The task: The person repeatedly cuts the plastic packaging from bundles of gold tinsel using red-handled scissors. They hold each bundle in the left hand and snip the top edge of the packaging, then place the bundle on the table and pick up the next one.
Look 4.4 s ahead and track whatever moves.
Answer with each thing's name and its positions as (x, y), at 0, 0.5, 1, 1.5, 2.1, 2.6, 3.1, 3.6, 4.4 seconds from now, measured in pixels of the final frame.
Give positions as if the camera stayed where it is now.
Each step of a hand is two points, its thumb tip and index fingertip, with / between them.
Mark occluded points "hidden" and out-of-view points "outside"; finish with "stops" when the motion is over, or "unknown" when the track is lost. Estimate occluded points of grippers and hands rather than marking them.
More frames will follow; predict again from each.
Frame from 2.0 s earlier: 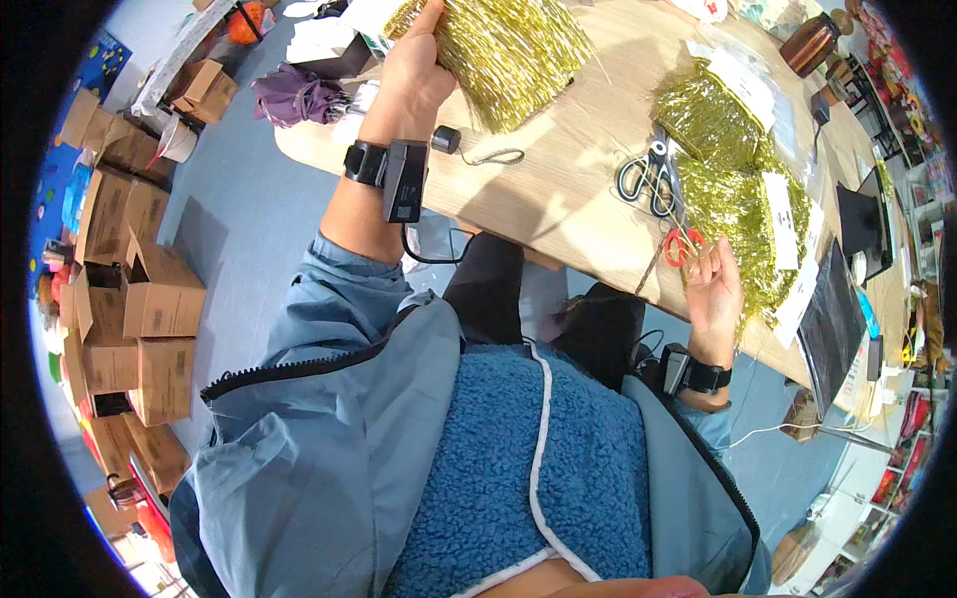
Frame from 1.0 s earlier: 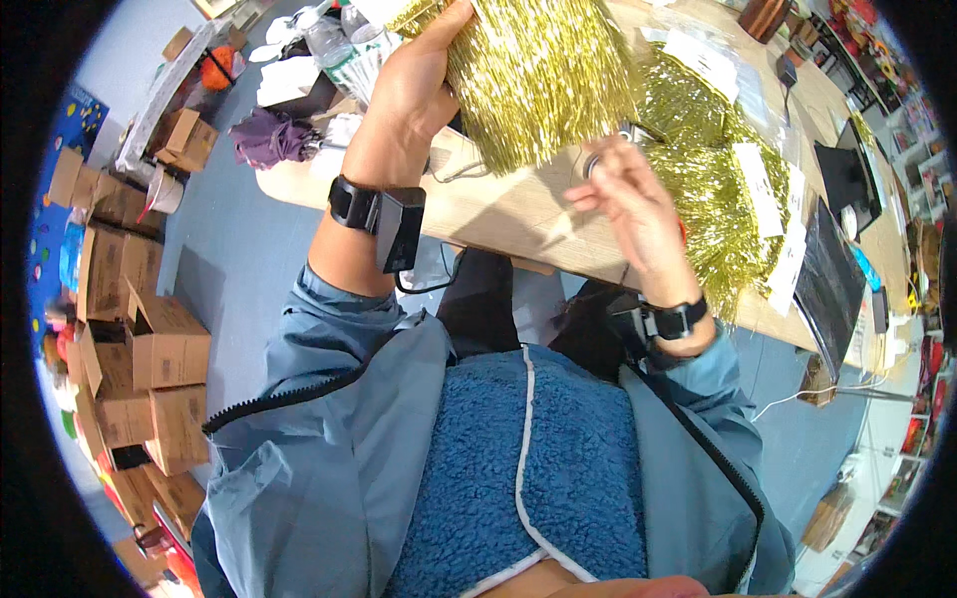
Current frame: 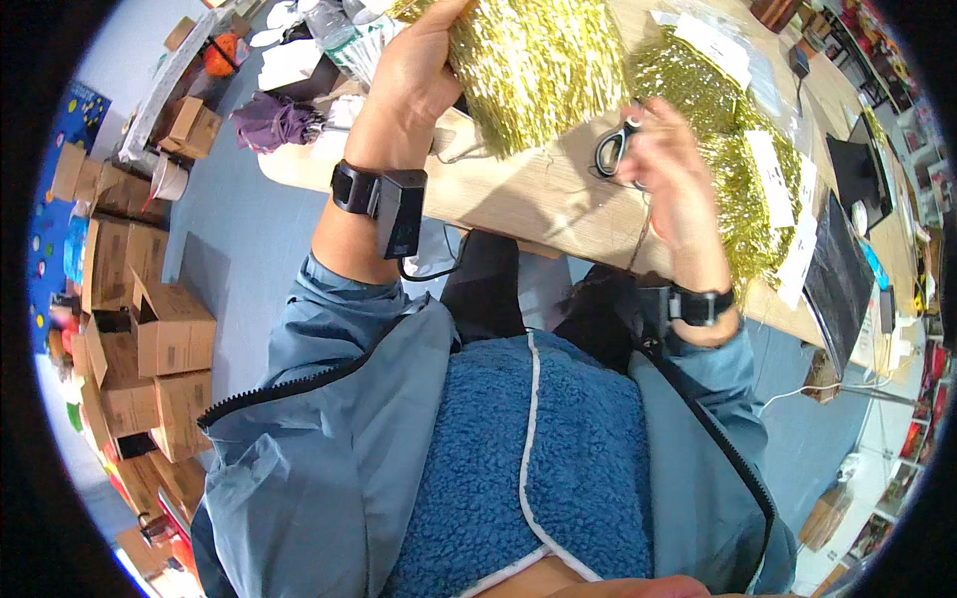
gold tinsel bundle with white header card: (526, 52) (503, 47) (477, 38) (468, 23) (470, 29) (541, 63) (565, 23) (589, 14) (642, 20)
red-handled scissors: (666, 198) (666, 198) (666, 198) (666, 198) (666, 198) (666, 198) (683, 190) (729, 188) (668, 132)
loose gold tinsel strands: hidden hidden (819, 237) (830, 202) (840, 266) (829, 267) stops
right hand: (648, 136)/(643, 115) (682, 180)/(659, 180) (860, 252)/(858, 239) (870, 193)/(860, 180) (865, 241)/(869, 250) (687, 212)/(704, 216) (694, 215)/(703, 209) (732, 227)/(745, 191) (681, 165)/(695, 152)

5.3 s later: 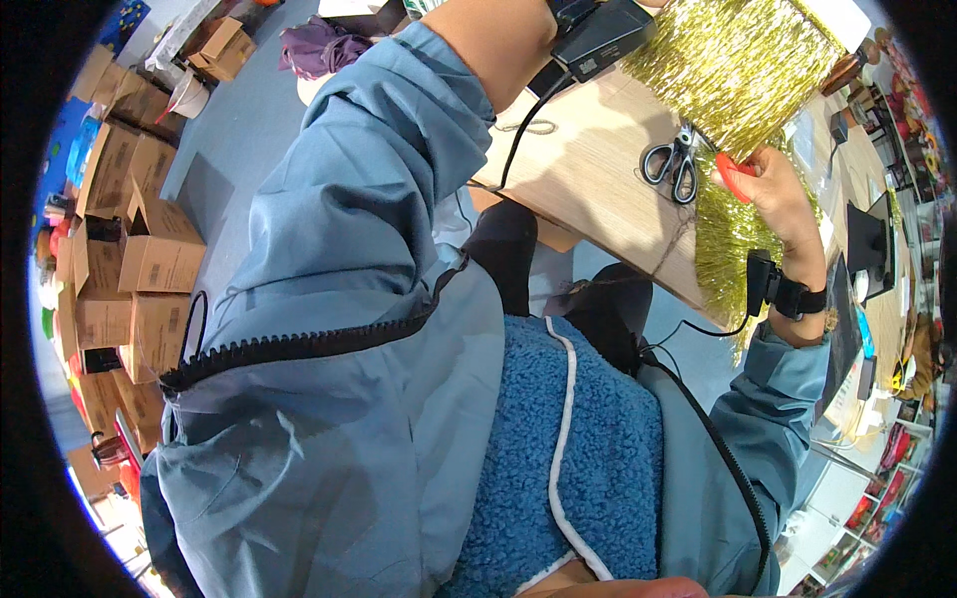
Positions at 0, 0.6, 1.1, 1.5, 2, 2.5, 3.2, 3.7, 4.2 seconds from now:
gold tinsel bundle with white header card: (743, 63) (746, 66) (746, 66) (749, 65) (746, 66) (690, 70) (646, 90) (637, 106) (649, 115)
red-handled scissors: (713, 151) (707, 149) (703, 151) (700, 147) (704, 151) (733, 195) (770, 207) (801, 250) (793, 252)
left hand: outside/(755, 1) outside/(758, 10) outside/(767, 16) (758, 2)/(752, 17) (755, 1)/(751, 15) outside (646, 50)/(659, 50) (631, 67)/(644, 69) (651, 99)/(653, 82)
right hand: (715, 172)/(721, 161) (711, 171)/(710, 154) (711, 191)/(720, 177) (707, 186)/(714, 178) (707, 185)/(723, 186) (743, 218)/(761, 226) (771, 233)/(781, 239) (793, 266)/(799, 282) (799, 270)/(813, 273)

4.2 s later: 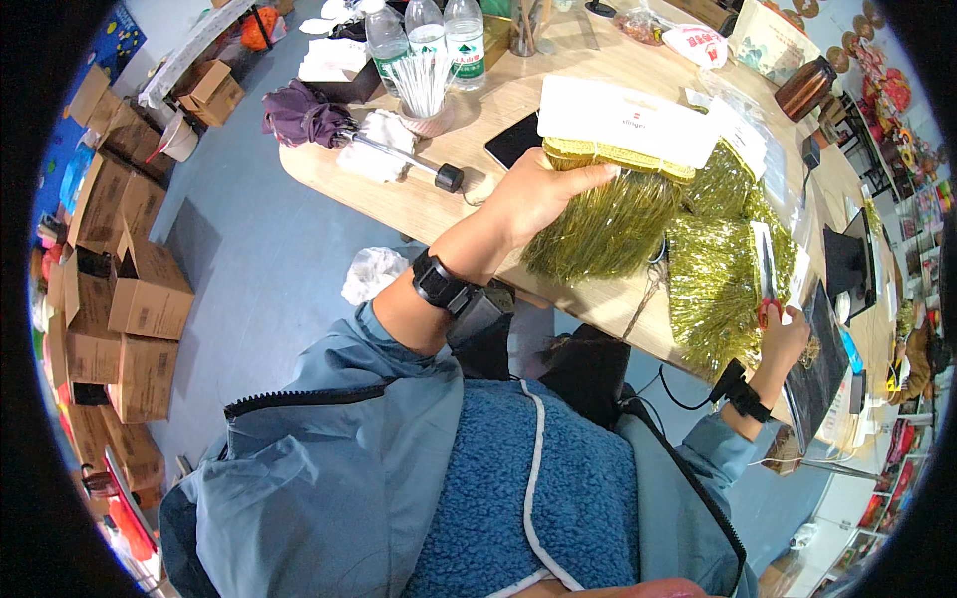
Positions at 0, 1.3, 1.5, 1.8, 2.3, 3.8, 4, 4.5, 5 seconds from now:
gold tinsel bundle with white header card: (613, 187) (704, 291) (704, 288) (702, 289) (712, 281) (701, 252) (697, 243) (691, 245) (681, 248)
left hand: (613, 173)/(616, 151) (711, 218)/(717, 202) (725, 219)/(730, 219) (707, 215)/(711, 225) (548, 214)/(542, 209) (629, 294)/(624, 290) (561, 289)/(564, 272) (684, 247)/(686, 193) (665, 234)/(665, 206)
right hand: (775, 308)/(791, 308) (763, 311)/(758, 267) (758, 309)/(752, 265) (759, 305)/(750, 266) (761, 301)/(761, 271) (767, 269)/(758, 238) (766, 263)/(762, 233) (748, 258)/(734, 228) (713, 267)/(730, 239)

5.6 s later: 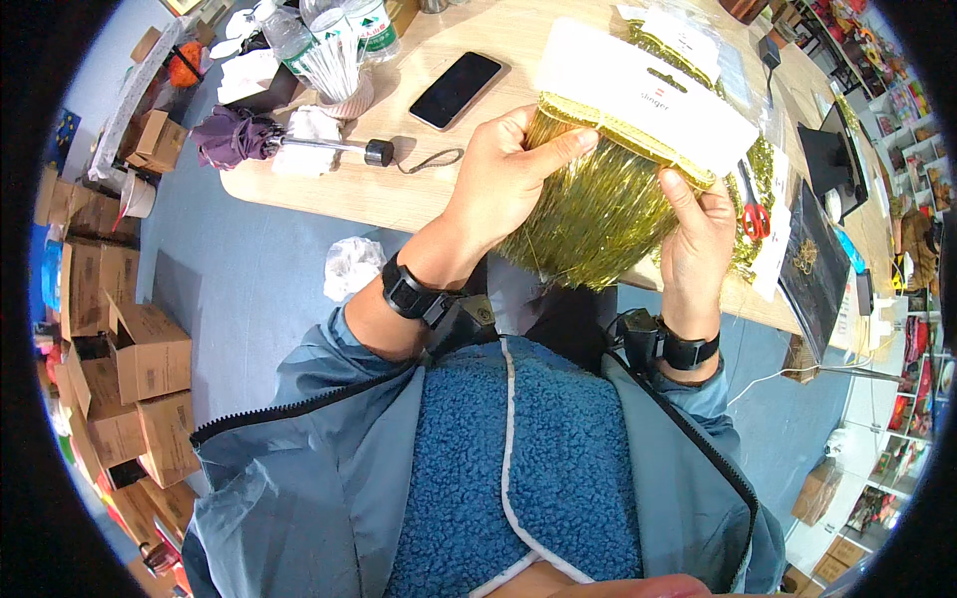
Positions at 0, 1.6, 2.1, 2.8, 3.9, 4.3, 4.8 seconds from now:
gold tinsel bundle with white header card: (613, 167) (602, 179) (640, 152) (615, 169) (724, 188) (693, 187) (490, 119)
black smartphone: (456, 90) (456, 90) (456, 90) (456, 90) (460, 75) (453, 28) (453, 28)
left hand: (589, 137)/(596, 118) (589, 165)/(592, 134) (493, 209)/(508, 192) (594, 165)/(590, 124) (457, 116)/(428, 90) (471, 77)/(460, 74) (481, 154)/(492, 138)
right hand: (665, 175)/(678, 147) (668, 182)/(670, 151) (749, 161)/(731, 129) (718, 167)/(699, 133) (820, 236)/(802, 187) (792, 213)/(770, 172) (539, 72)/(527, 71)

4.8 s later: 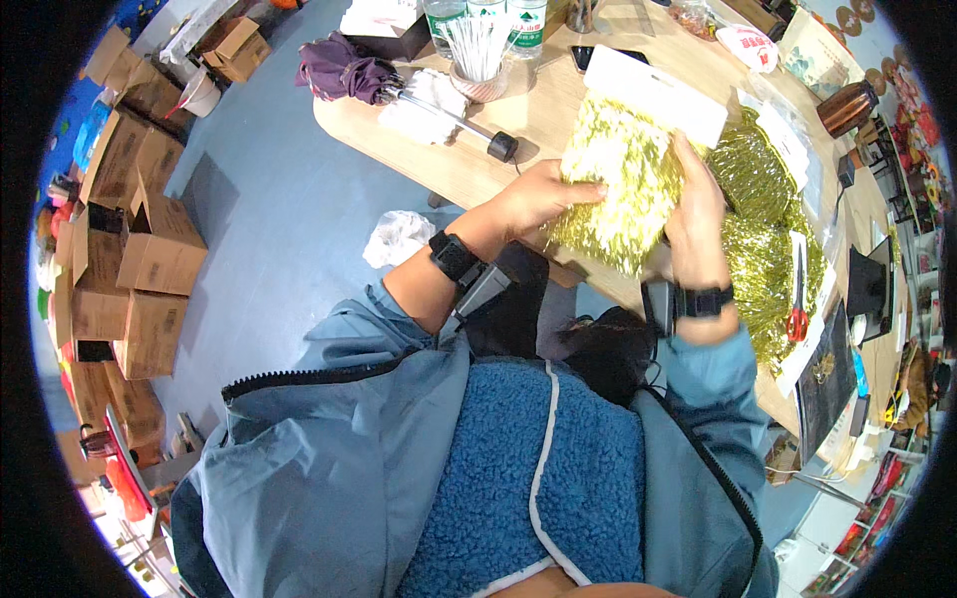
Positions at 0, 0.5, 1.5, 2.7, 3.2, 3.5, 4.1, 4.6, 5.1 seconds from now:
gold tinsel bundle with white header card: (628, 161) (605, 136) (608, 143) (610, 146) (645, 147) (670, 167) (679, 172) stops
red-handled scissors: (799, 303) (799, 303) (799, 286) (808, 351) (783, 299) (744, 261) (732, 258) (737, 264) (728, 259)
left hand: (606, 188)/(613, 176) (572, 189)/(571, 197) (580, 234)/(580, 211) (609, 109)/(590, 106) (642, 112)/(636, 92) (656, 146)/(654, 116) (668, 159)/(661, 133) stops
right hand: (676, 135)/(661, 127) (639, 106)/(637, 110) (792, 300)/(800, 295) (807, 371)/(805, 381) (762, 320)/(772, 329) (718, 289)/(742, 308) (719, 294)/(733, 311) stops

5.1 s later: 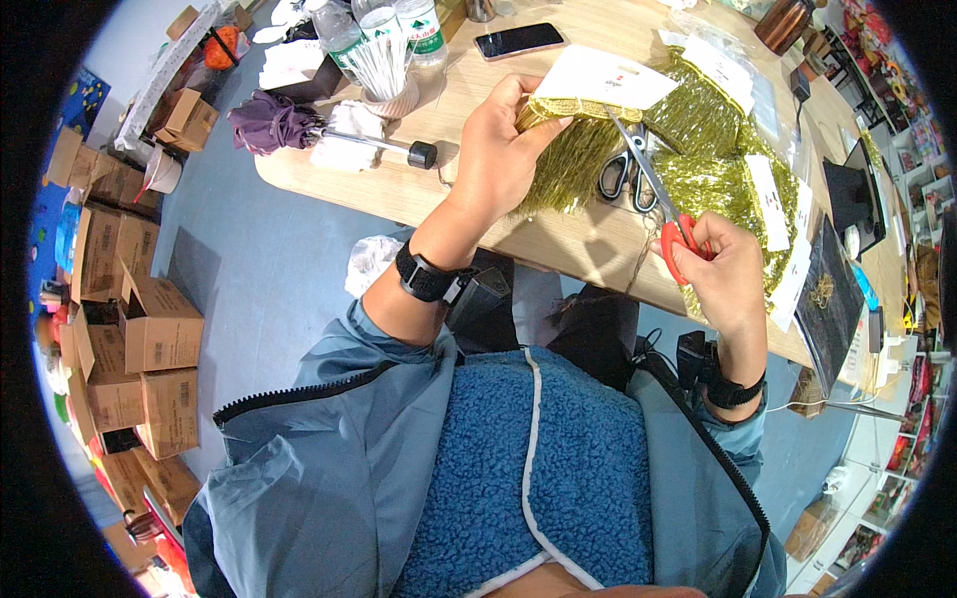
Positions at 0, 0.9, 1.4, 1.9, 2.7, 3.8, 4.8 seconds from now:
gold tinsel bundle with white header card: (583, 130) (587, 133) (587, 131) (587, 132) (553, 142) (526, 103) (541, 97)
red-handled scissors: (662, 202) (660, 203) (675, 208) (673, 205) (780, 217) (789, 251) (840, 226)
gold tinsel bundle with white header card: (728, 197) (728, 197) (728, 197) (728, 197) (728, 197) (728, 197) (753, 210)
left hand: (568, 118)/(558, 95) (570, 124)/(559, 101) (567, 119)/(559, 94) (571, 118)/(561, 97) (513, 96)/(523, 84) (496, 74)/(482, 80) (573, 180)/(567, 121)
right hand: (670, 245)/(694, 257) (664, 251)/(691, 261) (673, 247)/(705, 265) (679, 245)/(702, 262) (777, 230)/(786, 250) (784, 260)/(794, 276) (818, 219)/(835, 224)

